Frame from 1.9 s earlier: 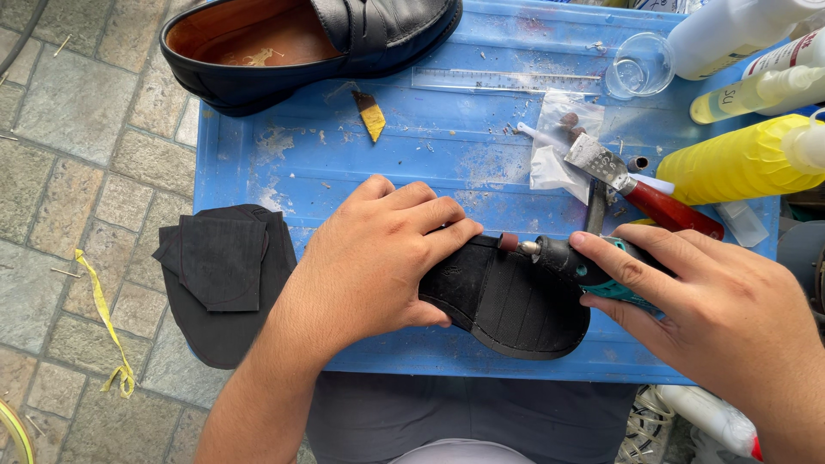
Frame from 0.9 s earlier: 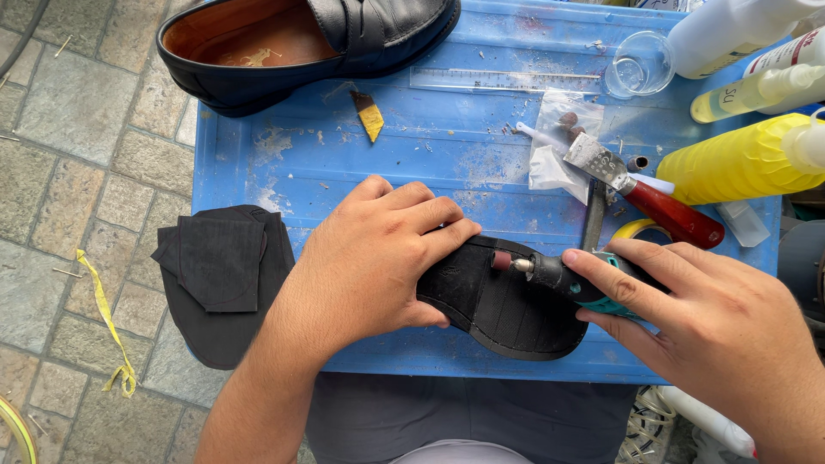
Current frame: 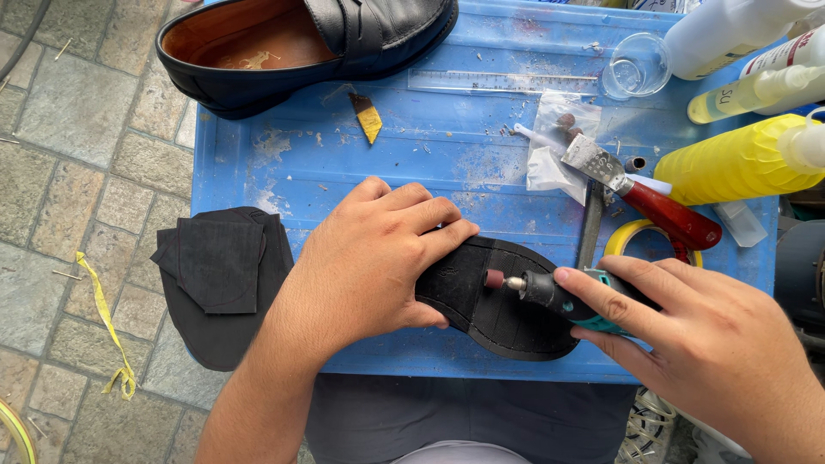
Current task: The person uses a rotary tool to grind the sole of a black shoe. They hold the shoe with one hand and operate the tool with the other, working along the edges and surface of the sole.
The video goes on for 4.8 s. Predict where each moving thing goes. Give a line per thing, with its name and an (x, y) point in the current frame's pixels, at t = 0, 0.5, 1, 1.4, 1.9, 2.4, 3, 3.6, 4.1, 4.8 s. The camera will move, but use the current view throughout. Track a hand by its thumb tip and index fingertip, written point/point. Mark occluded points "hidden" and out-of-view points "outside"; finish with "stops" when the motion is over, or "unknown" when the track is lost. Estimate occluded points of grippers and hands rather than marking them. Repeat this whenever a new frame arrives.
teal and black rotary tool: (590, 300) (590, 304) (589, 308) (586, 313) (585, 323) (591, 314) (584, 321) (582, 330) (578, 341) (576, 349)
right hand: (588, 341)/(560, 267) (587, 348)/(558, 273) (586, 350)/(557, 275) (585, 353)/(553, 283) (587, 367)/(551, 293) (586, 352)/(560, 283) (582, 363)/(549, 291) (583, 373)/(548, 300) (576, 381)/(547, 312) (573, 392)/(540, 322)

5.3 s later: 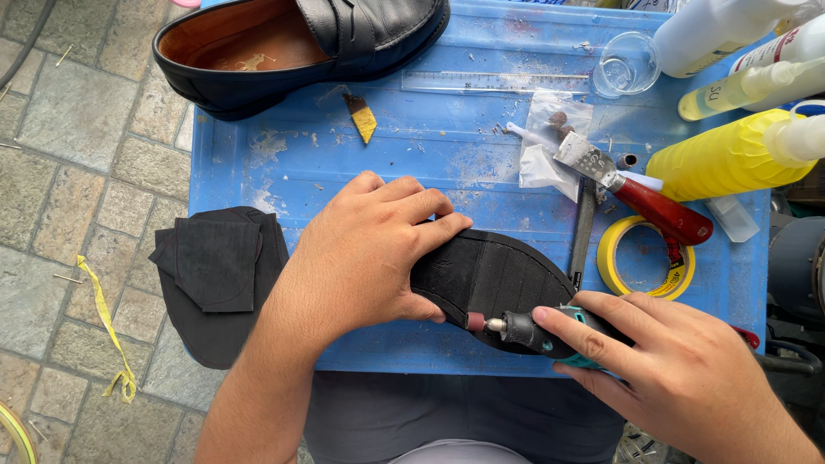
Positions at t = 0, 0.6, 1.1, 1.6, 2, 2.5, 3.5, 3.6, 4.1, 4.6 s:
teal and black rotary tool: (572, 338) (577, 319) (595, 294) (594, 277) (594, 272) (591, 278) (593, 273) (594, 273) (589, 281) (591, 281)
right hand: (569, 377)/(539, 309) (576, 357)/(545, 291) (589, 332)/(567, 258) (587, 317)/(563, 244) (586, 307)/(563, 237) (591, 318)/(559, 245) (590, 311)/(558, 240) (588, 312)/(559, 239) (591, 319)/(558, 251) (591, 321)/(558, 251)

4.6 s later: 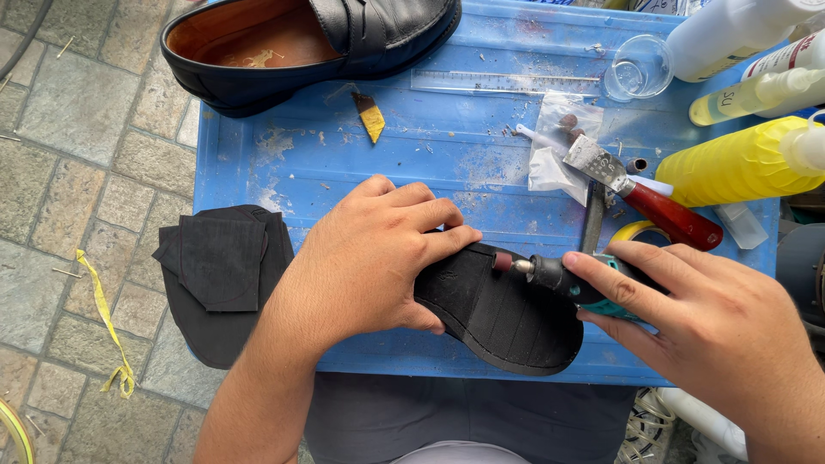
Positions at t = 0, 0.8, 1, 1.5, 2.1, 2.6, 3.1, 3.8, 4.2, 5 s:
teal and black rotary tool: (599, 287) (590, 306) (589, 310) (592, 302) (588, 313) (585, 323) (593, 315) (580, 334) (576, 348) (656, 361)
right hand: (598, 327)/(567, 257) (589, 346)/(559, 274) (592, 349)/(561, 279) (593, 344)/(563, 269) (586, 349)/(555, 279) (585, 360)/(554, 291) (588, 350)/(563, 281) (581, 374)/(548, 302) (575, 385)/(548, 315) (638, 389)/(650, 303)

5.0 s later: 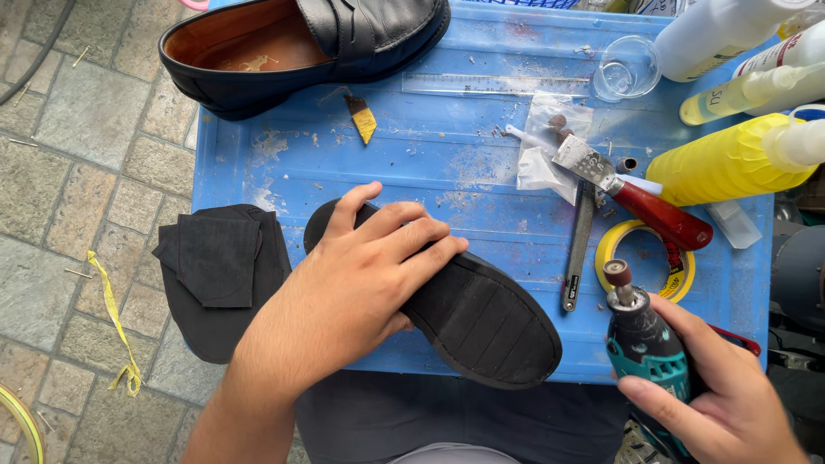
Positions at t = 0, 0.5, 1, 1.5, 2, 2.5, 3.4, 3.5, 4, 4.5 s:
teal and black rotary tool: (648, 361) (609, 358) (610, 350) (579, 321) (567, 337) (570, 331) (567, 330) (575, 323) (575, 320) (561, 342)
left hand: (418, 327)/(466, 241) (482, 309)/(454, 247) (467, 235)/(450, 235) (464, 227)/(450, 228) stops
right hand: (630, 389)/(642, 303) (630, 376)/(578, 300) (595, 390)/(598, 303) (565, 356)/(559, 266) (553, 379)/(537, 288) (557, 372)/(544, 284) (556, 369)/(541, 284) (563, 363)/(549, 275) (563, 356)/(556, 273) (554, 384)/(541, 304)

